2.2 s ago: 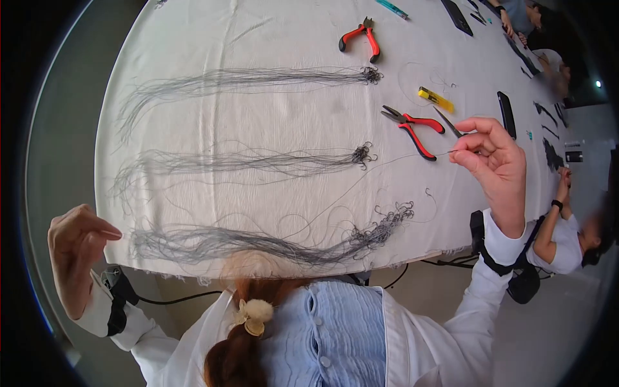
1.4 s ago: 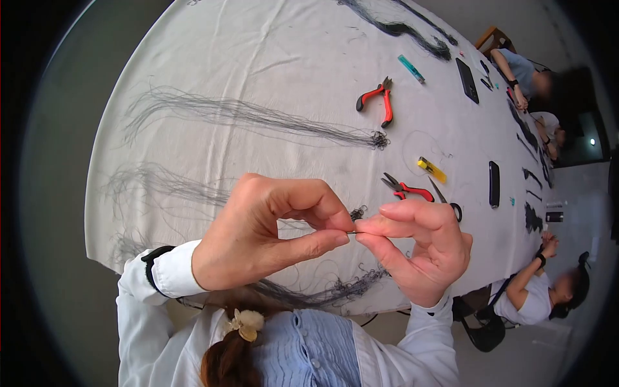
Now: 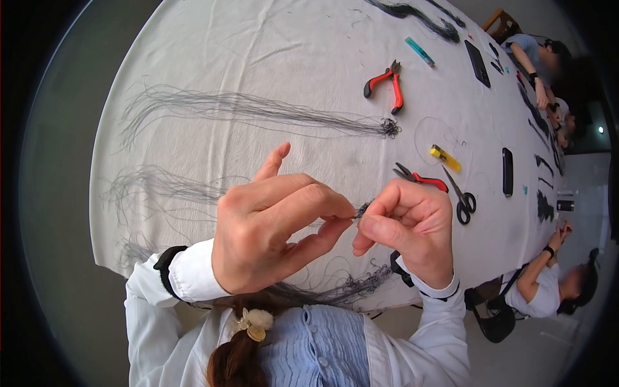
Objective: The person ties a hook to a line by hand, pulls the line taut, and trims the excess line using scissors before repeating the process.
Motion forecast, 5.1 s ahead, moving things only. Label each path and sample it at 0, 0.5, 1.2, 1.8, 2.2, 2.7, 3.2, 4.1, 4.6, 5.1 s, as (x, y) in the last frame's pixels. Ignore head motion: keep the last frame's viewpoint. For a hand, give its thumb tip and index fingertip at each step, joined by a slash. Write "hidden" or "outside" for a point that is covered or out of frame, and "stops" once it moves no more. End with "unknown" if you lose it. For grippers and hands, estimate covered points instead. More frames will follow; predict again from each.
fishing hook with thin line: (356, 218) (353, 215) (349, 223) (354, 215) (357, 223) (349, 222) (355, 215) (346, 227) (349, 231) (342, 229)
left hand: (328, 223)/(338, 218) (339, 231)/(333, 220) (333, 228)/(332, 223) (346, 224)/(346, 219) (331, 227)/(335, 224) (332, 227)/(328, 220) (340, 225)/(340, 216) (336, 234)/(332, 228) (323, 231)/(331, 236) (319, 233)/(325, 231)
right hand: (366, 220)/(369, 224) (364, 222)/(368, 219) (358, 223)/(364, 222) (363, 218)/(369, 216) (363, 225)/(366, 229) (361, 228)/(366, 218) (363, 220)/(372, 218) (363, 215)/(361, 223) (362, 232)/(367, 229) (354, 231)/(362, 229)

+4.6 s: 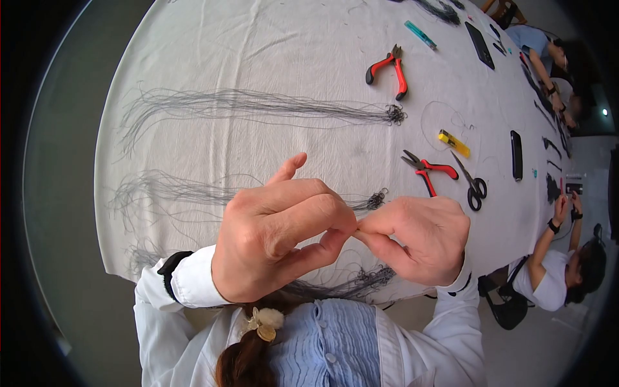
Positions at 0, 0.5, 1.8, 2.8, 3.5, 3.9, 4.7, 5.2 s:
left hand: (330, 229)/(338, 235) (326, 231)/(332, 229) (342, 218)/(350, 206) (331, 224)/(329, 221) (341, 203)/(352, 226) (337, 187)/(352, 224) (333, 230)/(331, 227) (331, 228)/(344, 225)
right hand: (371, 228)/(376, 225) (362, 227)/(371, 224) (367, 220)/(369, 221) (366, 218)/(376, 218) (376, 217)/(381, 221) (378, 217)/(383, 221) (368, 219)/(373, 222) (363, 231)/(362, 232)

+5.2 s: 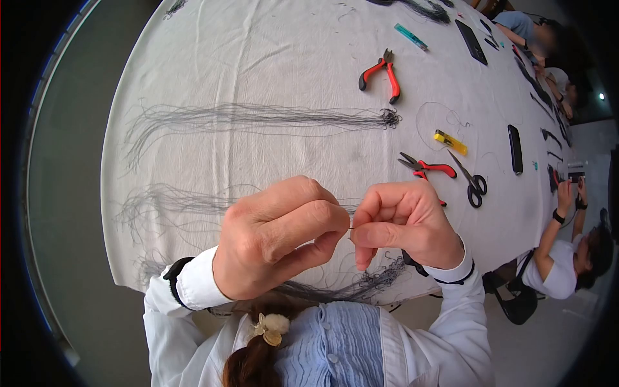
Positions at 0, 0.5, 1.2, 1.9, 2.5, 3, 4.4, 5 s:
fishing hook with thin line: (351, 229) (356, 219) (412, 169) (405, 115) hidden hidden hidden hidden
fishing hook with thin line: hidden hidden hidden hidden hidden (438, 236) (454, 247) (380, 267)
left hand: (328, 230)/(339, 226) (339, 231)/(329, 219) (132, 200)/(123, 201) (148, 136)/(157, 120) (269, 288)/(283, 272) (291, 309)/(306, 289) (177, 324)/(175, 318) (374, 295)/(368, 274)
right hand: (358, 231)/(358, 232) (365, 227)/(365, 225) (412, 162)/(414, 168) (418, 116)/(415, 110) (430, 241)/(427, 236) (440, 239)/(444, 232) (469, 243)/(472, 237) (392, 266)/(398, 254)

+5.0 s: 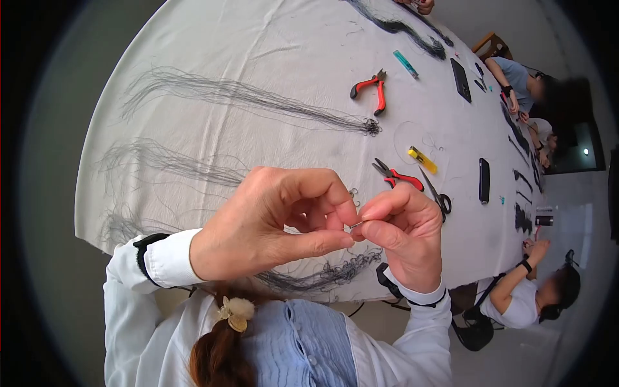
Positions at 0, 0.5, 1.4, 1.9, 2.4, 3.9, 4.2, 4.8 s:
fishing hook with thin line: (356, 224) (345, 190) (338, 198) (344, 195) (342, 198) (345, 200) (342, 201) (334, 197)
left hand: (349, 248)/(345, 229) (330, 195)/(325, 187) (319, 199)/(322, 194) (324, 195)/(330, 183) (319, 196)/(326, 189) (323, 202)/(336, 191) (315, 202)/(331, 191) (315, 201)/(310, 193)
right hand: (366, 228)/(372, 216) (355, 194)/(354, 193) (347, 202)/(354, 197) (349, 202)/(352, 202) (347, 205)/(350, 203) (353, 204)/(358, 206) (348, 208)/(349, 209) (348, 200)/(356, 196)

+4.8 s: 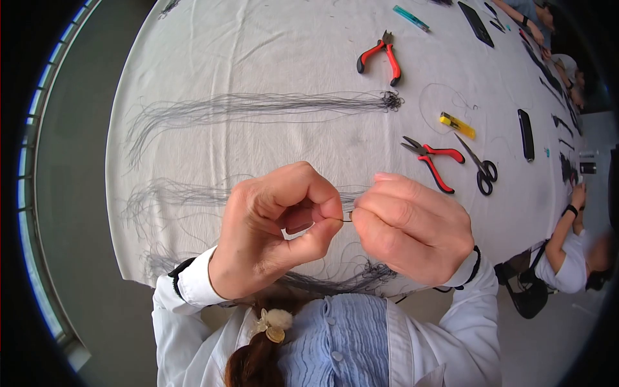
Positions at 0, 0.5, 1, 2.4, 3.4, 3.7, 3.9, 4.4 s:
fishing hook with thin line: (347, 220) (351, 216) (352, 225) (370, 229) (381, 201) hidden hidden hidden
left hand: (326, 227)/(317, 222) (337, 228)/(335, 216) (331, 230)/(341, 223) (296, 244)/(292, 237) (147, 208)/(149, 210) (136, 204)/(143, 198) (137, 208)/(141, 201) (281, 287)/(285, 261)
right hand: (367, 216)/(372, 217) (368, 219)/(377, 215) (362, 228)/(365, 223) (384, 231)/(389, 228) (388, 197)/(391, 200) (427, 217)/(421, 212) (431, 237)/(424, 230) (424, 244)/(428, 241)

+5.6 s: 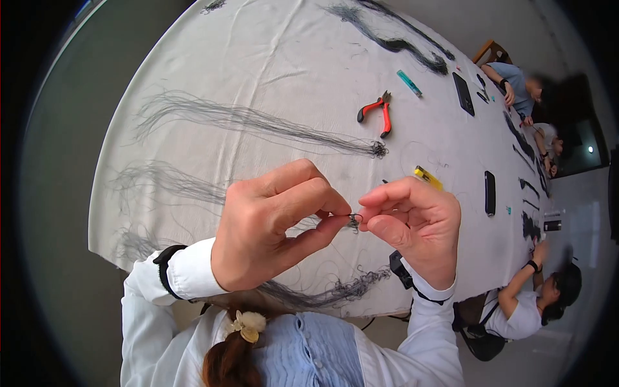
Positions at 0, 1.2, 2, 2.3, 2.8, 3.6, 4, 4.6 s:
fishing hook with thin line: (355, 217) (343, 210) (352, 217) (345, 216) (341, 204) (342, 211) stops
left hand: (330, 217)/(335, 213) (322, 214)/(328, 204) (330, 220)/(342, 207) (321, 217)/(340, 210) (326, 209)/(324, 207) (324, 212)/(328, 204) (327, 213)/(335, 198) (337, 220)/(324, 212)
right hand: (367, 215)/(367, 200) (356, 217)/(359, 203) (359, 215)/(357, 220) (352, 218)/(355, 221) (354, 206)/(359, 196) (355, 213)/(357, 204) (354, 216)/(355, 215) (360, 218)/(360, 208)

